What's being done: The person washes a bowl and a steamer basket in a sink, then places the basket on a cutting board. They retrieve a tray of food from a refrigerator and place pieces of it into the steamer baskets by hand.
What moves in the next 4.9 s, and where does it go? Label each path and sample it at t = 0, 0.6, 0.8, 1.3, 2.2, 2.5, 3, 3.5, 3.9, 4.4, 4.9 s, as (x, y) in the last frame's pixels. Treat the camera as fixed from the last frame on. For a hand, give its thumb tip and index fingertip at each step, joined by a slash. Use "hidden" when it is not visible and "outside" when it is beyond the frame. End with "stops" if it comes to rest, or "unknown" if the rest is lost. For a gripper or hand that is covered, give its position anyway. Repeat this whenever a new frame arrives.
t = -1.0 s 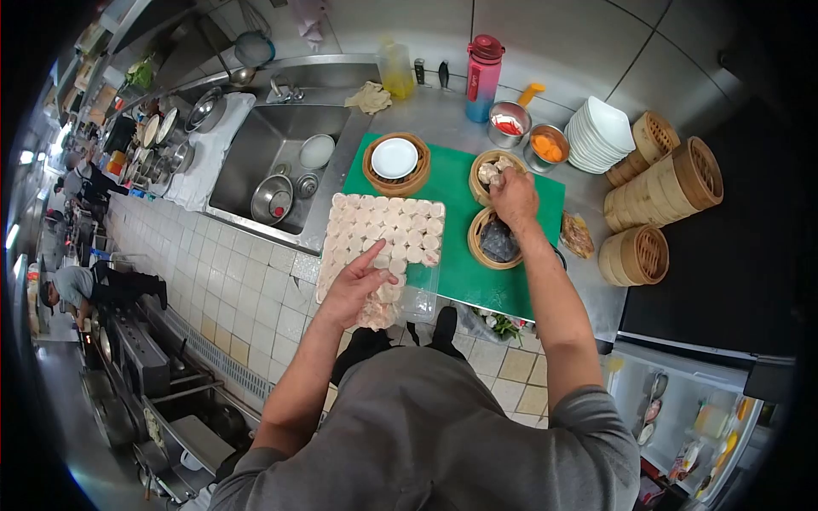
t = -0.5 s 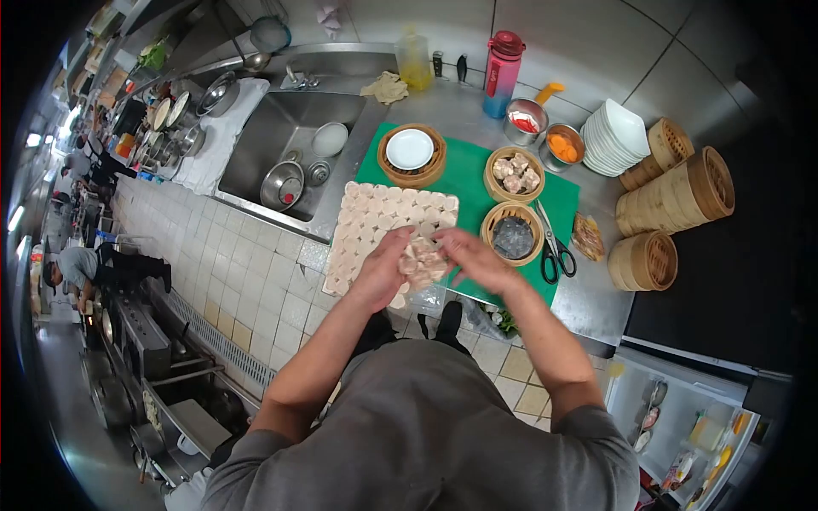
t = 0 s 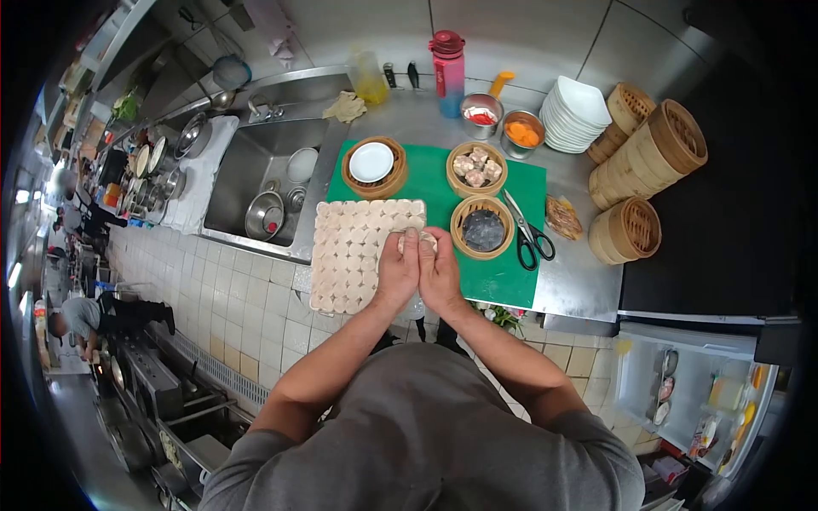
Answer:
pale pink dumpling: (412, 243) (436, 264) (442, 254) (428, 258) (444, 267) (446, 263) (454, 252) (461, 242) (466, 235) stops
pale pink dumpling: hidden hidden hidden hidden hidden hidden hidden hidden hidden (488, 246) (518, 248)
pale pink dumpling: hidden hidden hidden hidden (467, 265) (478, 262) (498, 224) stops
left hand: (412, 234)/(418, 241) (431, 234)/(439, 250) (431, 240)/(441, 245) (418, 234)/(428, 249) (450, 283)/(453, 261) (449, 277)/(456, 262) (481, 226)/(483, 209) (481, 229)/(488, 206) (476, 217)/(478, 202) (474, 253)/(478, 229) (474, 242)/(469, 226)
right hand: (422, 242)/(427, 230) (450, 243)/(441, 237) (460, 240)/(450, 236) (440, 231)/(432, 235) (459, 277)/(458, 255) (477, 269)/(475, 251) (496, 236)/(504, 217) (498, 240)/(506, 216) (496, 248)/(506, 223) (480, 255)/(487, 233) (506, 251)/(522, 245)

